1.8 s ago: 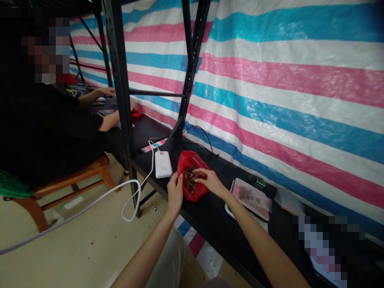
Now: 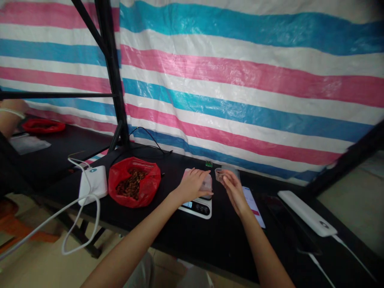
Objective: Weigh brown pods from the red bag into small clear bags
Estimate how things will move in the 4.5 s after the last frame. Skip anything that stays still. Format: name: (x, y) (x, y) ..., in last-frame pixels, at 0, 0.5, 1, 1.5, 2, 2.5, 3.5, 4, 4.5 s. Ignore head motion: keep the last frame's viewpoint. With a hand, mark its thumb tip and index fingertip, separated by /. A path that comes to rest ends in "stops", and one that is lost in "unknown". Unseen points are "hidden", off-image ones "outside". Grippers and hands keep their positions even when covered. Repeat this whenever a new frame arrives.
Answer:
small clear plastic cup: (220, 174) (216, 174) (216, 173) (215, 176) (222, 174) (186, 166) (139, 180) (132, 180) (173, 162)
small clear bag of pods: (203, 181) (204, 182) (203, 176) (202, 179) (202, 183) (187, 187) stops
left hand: (212, 195)/(212, 174) (209, 191)/(209, 175) (211, 184)/(210, 167) (213, 185)/(213, 174) (207, 188)/(207, 174) (141, 173)/(143, 159) (117, 166)/(122, 172) (115, 160)/(122, 163) (139, 175)/(145, 166)
right hand: (223, 176)/(221, 171) (220, 177)/(218, 171) (220, 178)/(221, 170) (218, 180)/(217, 171) (226, 176)/(232, 172) (190, 169)/(192, 162) (140, 186)/(135, 180) (134, 185)/(130, 174) (173, 168)/(175, 155)

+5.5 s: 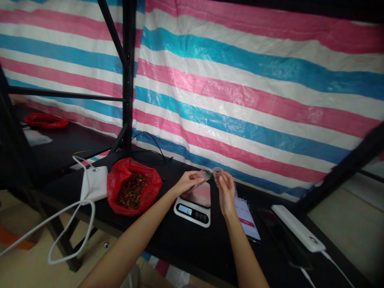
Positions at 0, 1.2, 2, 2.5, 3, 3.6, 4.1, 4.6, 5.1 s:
small clear plastic cup: (218, 174) (214, 169) (212, 175) (150, 181) (143, 191) (138, 188) (135, 186) (142, 179) (161, 181)
small clear bag of pods: (198, 179) (197, 179) (193, 191) stops
red plastic bag of brown pods: (134, 187) (134, 187) (134, 187) (135, 185) (138, 187) (133, 186) (129, 184) (125, 184) (131, 184)
left hand: (204, 179)/(205, 174) (203, 181)/(204, 174) (139, 187)/(144, 179) (126, 196)/(108, 181) (119, 197)/(122, 190) (113, 189)/(117, 190) (110, 186)/(114, 188) (107, 189)/(101, 181) (136, 187)/(136, 182)
right hand: (220, 177)/(222, 172) (216, 172)/(216, 164) (214, 179)/(216, 173) (152, 185)/(144, 178) (149, 193)/(142, 189) (140, 194)/(135, 188) (136, 190)/(134, 182) (139, 184)/(140, 175) (162, 185)/(163, 176)

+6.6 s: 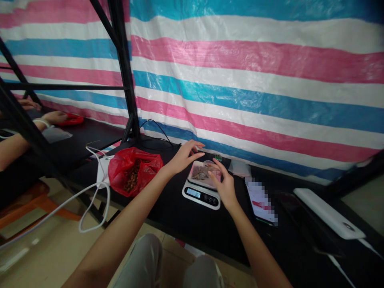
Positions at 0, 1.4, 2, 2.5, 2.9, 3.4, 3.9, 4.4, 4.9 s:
small clear plastic cup: (210, 168) (220, 164) (230, 162) (228, 165) (229, 173) (227, 186) (222, 185) stops
small clear bag of pods: (201, 174) (206, 170) (204, 167) (201, 160) (195, 153) (194, 158) (196, 159) (194, 161) (195, 165)
left hand: (204, 158)/(207, 150) (214, 172)/(218, 164) (210, 165)/(217, 160) (207, 158)/(209, 153) (196, 147)/(200, 145) (198, 152)/(202, 148) (201, 155)/(204, 152) (200, 156)/(204, 153) (200, 160)/(206, 158)
right hand: (210, 171)/(213, 159) (227, 168)/(223, 160) (235, 168)/(236, 158) (233, 166)/(231, 163) (228, 175)/(235, 169) (227, 191)/(240, 174) (194, 224)/(193, 222) (192, 209)/(188, 209) (203, 158)/(202, 157)

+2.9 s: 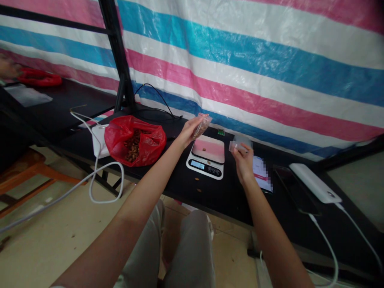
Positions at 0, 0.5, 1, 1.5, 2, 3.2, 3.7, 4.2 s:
small clear plastic cup: (235, 147) (232, 160) stops
small clear bag of pods: (202, 126) (202, 130) (203, 132) (201, 133) (203, 138) (203, 145) stops
left hand: (204, 118)/(207, 116) (207, 124)/(210, 121) (209, 127)/(212, 124) (209, 128)/(212, 125) (209, 132)/(213, 131) (211, 137)/(214, 131) (212, 132)/(212, 130) (209, 130)/(210, 130)
right hand: (234, 150)/(241, 144) (231, 164)/(247, 149) (199, 192)/(197, 190) (196, 179)/(192, 179) (212, 130)/(211, 129) (211, 149)/(211, 151) (209, 164)/(208, 164) (218, 167)/(217, 169)

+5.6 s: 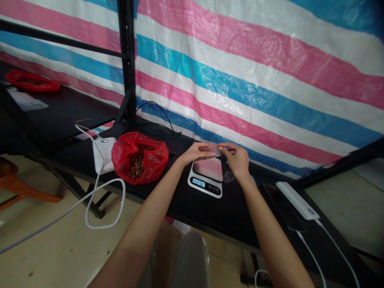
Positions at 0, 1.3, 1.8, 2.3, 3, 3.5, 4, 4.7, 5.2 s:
small clear plastic cup: (229, 177) (231, 179) (231, 179) (231, 176) (148, 145) (134, 140) (180, 155) (228, 170) hidden
small clear bag of pods: (208, 154) (208, 164) stops
left hand: (215, 155)/(217, 148) (206, 149)/(206, 149) (207, 152)/(207, 152) (200, 148)/(203, 148) (179, 158)/(181, 150) (184, 158)/(186, 151) (203, 165)/(201, 156) (202, 165)/(202, 160) (201, 165)/(202, 161)
right hand: (220, 147)/(218, 146) (228, 181)/(232, 175) (229, 182)/(232, 175) (228, 179)/(232, 172) (154, 148)/(149, 141) (141, 139)/(138, 140) unknown

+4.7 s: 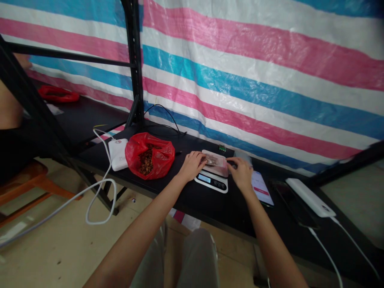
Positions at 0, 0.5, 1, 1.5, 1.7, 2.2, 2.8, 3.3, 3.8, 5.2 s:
small clear plastic cup: (233, 166) hidden hidden hidden (233, 170) (233, 170) (233, 170) (233, 170) (238, 175) hidden
left hand: (207, 162)/(207, 157) (206, 161)/(207, 158) (206, 161)/(207, 158) (204, 161)/(207, 158) (204, 160)/(206, 156) (178, 143)/(194, 145) (183, 149)/(189, 145) (182, 149)/(187, 145) (175, 144)/(180, 139) (180, 147)/(190, 138)
right hand: (230, 163)/(227, 160) (223, 163)/(221, 162) (223, 165)/(222, 163) (223, 164)/(222, 162) (229, 161)/(228, 160) (190, 148)/(189, 148) (228, 154)/(227, 150) (235, 174)/(232, 166) (242, 176)/(244, 163) (227, 159)/(226, 161)

